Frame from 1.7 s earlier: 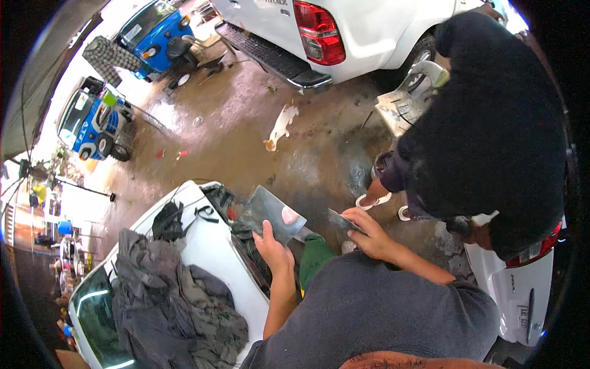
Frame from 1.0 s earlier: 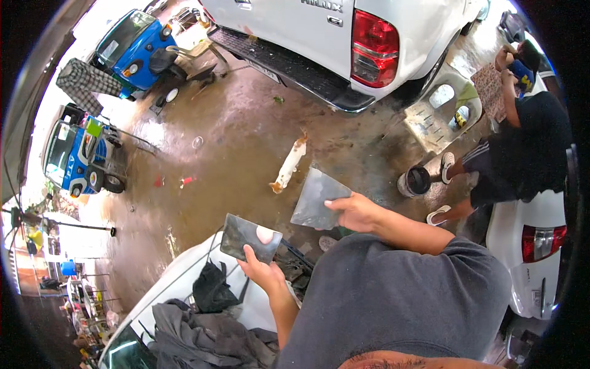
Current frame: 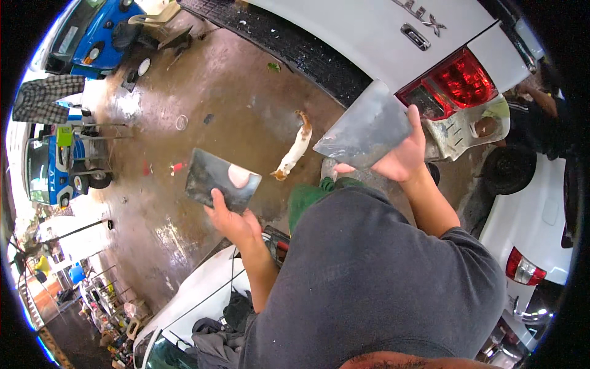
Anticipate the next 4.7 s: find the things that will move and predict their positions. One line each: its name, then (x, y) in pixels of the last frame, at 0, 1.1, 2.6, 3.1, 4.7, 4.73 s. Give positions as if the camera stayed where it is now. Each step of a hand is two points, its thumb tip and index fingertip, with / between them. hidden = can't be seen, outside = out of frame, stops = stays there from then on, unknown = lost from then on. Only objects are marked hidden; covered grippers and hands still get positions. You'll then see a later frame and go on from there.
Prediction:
dark metal putty plate with pink filler: (222, 182) (126, 112) outside stops
light gray metal putty spreader: (366, 128) (222, 99) outside hidden outside outside
left hand: (213, 191)/(203, 185) (134, 119)/(117, 119) outside stops
right hand: (412, 103)/(359, 97) (244, 83)/(224, 79) outside unknown

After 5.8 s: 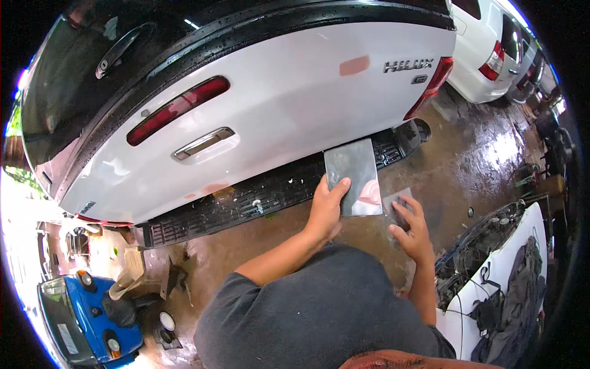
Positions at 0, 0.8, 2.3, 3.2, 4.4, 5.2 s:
dark metal putty plate with pink filler: (353, 178) (281, 240) (216, 201) (214, 223) stops
light gray metal putty spreader: (398, 210) (395, 278) (269, 192) (146, 102) stops
left hand: (346, 179)/(347, 170) (268, 247)/(270, 228) (206, 211)/(203, 194) (212, 235)/(207, 228) stops
right hand: (391, 232)/(394, 207) (399, 293)/(413, 276) (281, 200)/(284, 182) (150, 100)/(141, 87) (149, 95)/(140, 84) (150, 95)/(142, 87)

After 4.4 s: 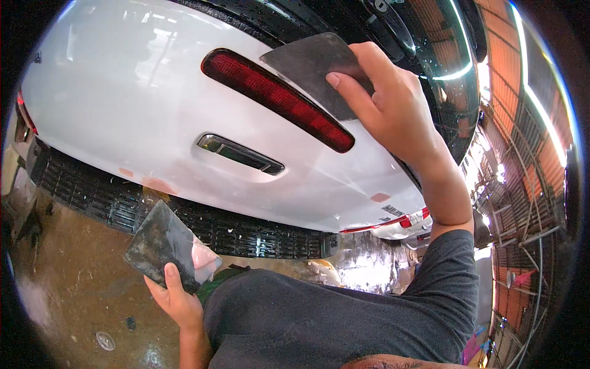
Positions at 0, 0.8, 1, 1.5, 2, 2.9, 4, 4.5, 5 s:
dark metal putty plate with pink filler: (171, 247) (171, 247) (170, 246) (170, 246) (170, 247) (170, 248) (168, 249) (230, 270) (217, 264)
light gray metal putty spreader: (320, 71) (320, 77) (325, 75) (324, 75) (323, 72) (319, 75) (399, 129) (286, 244) (307, 274)
left hand: (165, 266)/(153, 249) (163, 264)/(154, 249) (163, 265)/(152, 249) (164, 265)/(152, 249) (164, 266)/(153, 249) (163, 266)/(154, 252) (163, 267)/(150, 249) (218, 264)/(223, 240) (207, 265)/(212, 243)
right hand: (336, 81)/(347, 63) (339, 85)/(349, 69) (342, 85)/(351, 68) (342, 84)/(352, 69) (340, 81)/(351, 66) (340, 84)/(349, 73) (406, 155)/(429, 141) (302, 236)/(292, 188) (317, 268)/(317, 234)

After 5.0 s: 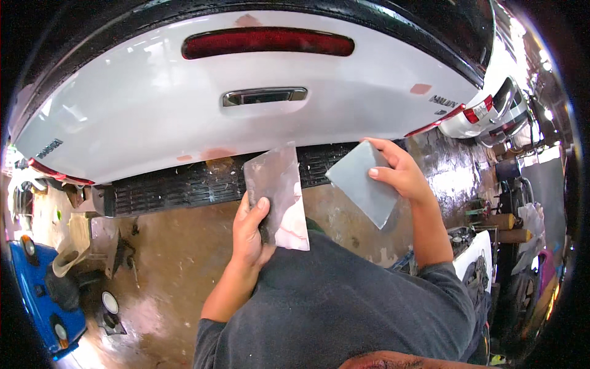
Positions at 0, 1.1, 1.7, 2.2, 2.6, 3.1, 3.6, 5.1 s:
dark metal putty plate with pink filler: (277, 196) (256, 201) (262, 200) (260, 200) (260, 198) (259, 198) (259, 199) (319, 177)
light gray metal putty spreader: (365, 183) (277, 4) (279, 4) (272, 6) (274, 4) (269, 7) (269, 7) (403, 187)
left hand: (266, 198)/(269, 180) (254, 218)/(238, 204) (260, 216)/(243, 203) (258, 215)/(241, 202) (258, 213)/(241, 200) (256, 213)/(241, 201) (257, 214)/(240, 202) (307, 178)/(306, 162)
right hand: (371, 174)/(365, 141) (306, 5)/outside (305, 4)/outside (300, 2)/outside (302, 5)/outside (299, 6)/outside (300, 8)/outside (402, 205)/(411, 187)

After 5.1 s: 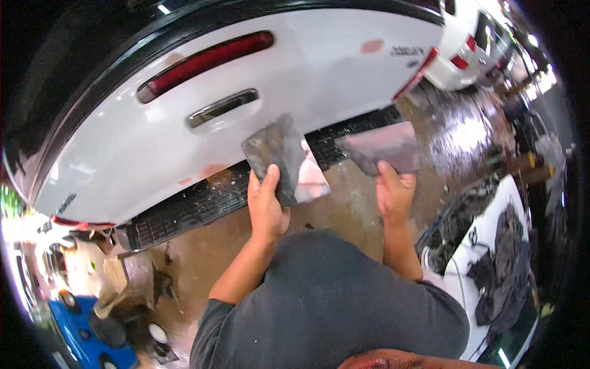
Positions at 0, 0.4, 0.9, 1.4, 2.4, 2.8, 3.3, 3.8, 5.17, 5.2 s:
dark metal putty plate with pink filler: (286, 161) (326, 197) (332, 233) (277, 197) (261, 204) stops
light gray metal putty spreader: (382, 149) (370, 239) (385, 250) (421, 146) (178, 34) (180, 35) (183, 37) (182, 39) outside outside
left hand: (272, 166)/(272, 152) (322, 204)/(317, 188) (326, 245)/(317, 225) (271, 207)/(266, 194) (263, 214)/(254, 213) stops
right hand: (385, 167)/(391, 146) (360, 256)/(368, 245) (390, 259)/(397, 243) (428, 149)/(421, 131) (194, 22)/(192, 13) (196, 25)/(194, 16) (199, 27)/(196, 18) (199, 28)/(198, 18) outside outside

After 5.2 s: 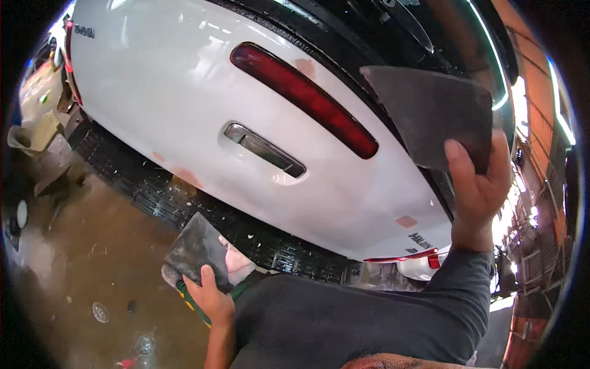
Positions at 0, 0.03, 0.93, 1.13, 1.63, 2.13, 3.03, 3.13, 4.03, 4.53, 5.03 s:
dark metal putty plate with pink filler: (207, 254) (206, 254) (74, 303) (73, 296) (54, 270) (45, 192) (80, 170) (81, 196) (45, 257) (21, 239) (59, 249)
light gray metal putty spreader: (433, 115) (436, 124) (156, 254) (114, 277) (103, 255) (91, 239) (113, 211) (124, 218) (111, 284) (70, 273) (129, 233)
left hand: (202, 267)/(191, 258) (202, 267)/(191, 256) (68, 315)/(64, 296) (65, 304)/(65, 287) (49, 277)/(49, 263) (38, 201)/(35, 190) (70, 185)/(74, 167) (70, 199)/(75, 178) (39, 262)/(38, 241) unknown
right hand: (447, 143)/(460, 125) (450, 151)/(462, 132) (164, 268)/(160, 244) (122, 301)/(115, 274) (116, 273)/(90, 258) (95, 257)/(75, 245) (116, 241)/(99, 223) (117, 247)/(102, 230) (113, 304)/(95, 289) (80, 296)/(62, 284) (161, 194)/(121, 208)

